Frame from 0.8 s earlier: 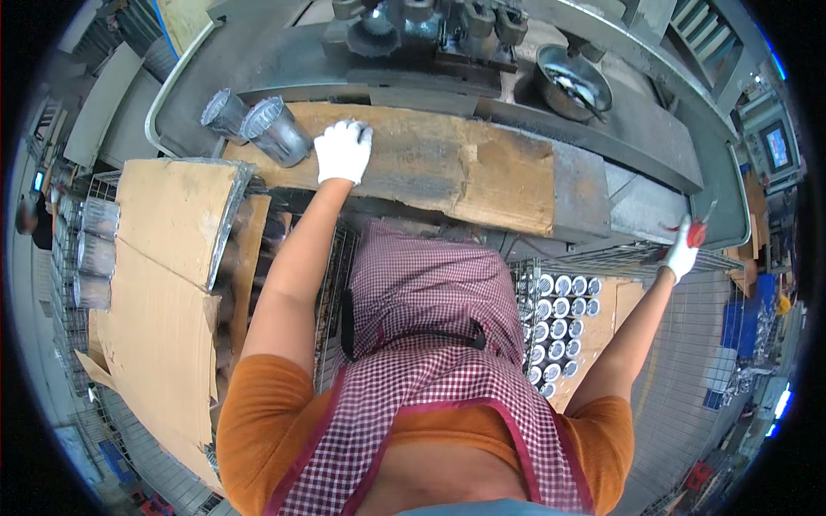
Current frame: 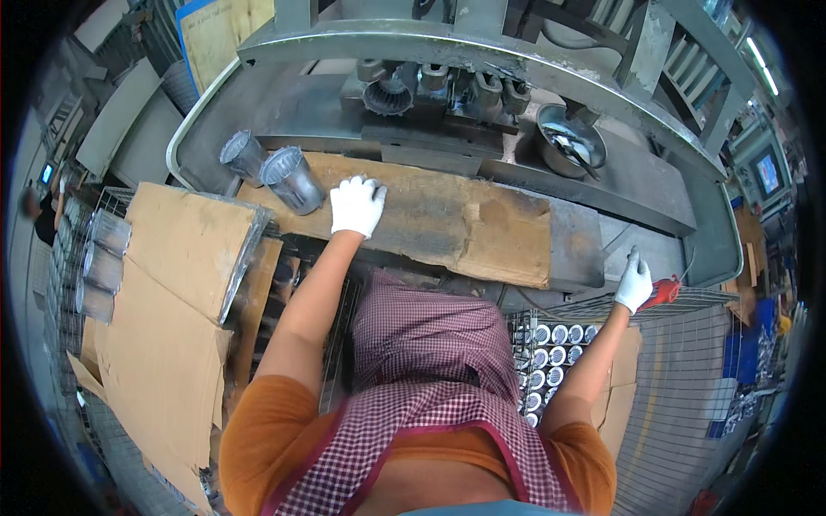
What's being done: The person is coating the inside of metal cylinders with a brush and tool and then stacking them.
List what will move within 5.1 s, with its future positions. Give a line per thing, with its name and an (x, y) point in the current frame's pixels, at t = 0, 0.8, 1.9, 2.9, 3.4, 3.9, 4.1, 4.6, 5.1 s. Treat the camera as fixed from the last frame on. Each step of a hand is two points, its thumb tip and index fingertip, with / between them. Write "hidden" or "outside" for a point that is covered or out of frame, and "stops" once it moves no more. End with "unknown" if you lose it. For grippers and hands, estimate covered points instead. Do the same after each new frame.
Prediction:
ribbed metal cylinder: (480, 106) (480, 106) (449, 205) (450, 208) (450, 208) (450, 208) (450, 208) (451, 206) (518, 237)
ribbed metal cylinder: (388, 93) (388, 93) (343, 81) (449, 77) (446, 91) stops
ribbed metal cylinder: (293, 181) (293, 181) (293, 181) (292, 183) (324, 137) (345, 85) (341, 90) (351, 92) (351, 92)
red tool with thin metal tip: (663, 292) (663, 292) (663, 292) (663, 292) (663, 292) (663, 292) (663, 292) (666, 283) (546, 285)
left hand: (383, 190)/(374, 184) (385, 191)/(377, 185) (370, 86)/(355, 93) (310, 128)/(288, 144) (294, 118)/(308, 119) (373, 90)/(358, 87) (375, 100)/(353, 94) (447, 206)/(429, 158) (516, 261)/(532, 221)
right hand: (635, 248)/(632, 260) (597, 208)/(603, 201) (456, 208)/(469, 188) (442, 114)/(460, 116) (613, 219)/(621, 220) (632, 246)/(627, 255) (632, 244)/(629, 251) (660, 272)/(671, 275) (531, 293)/(532, 311)

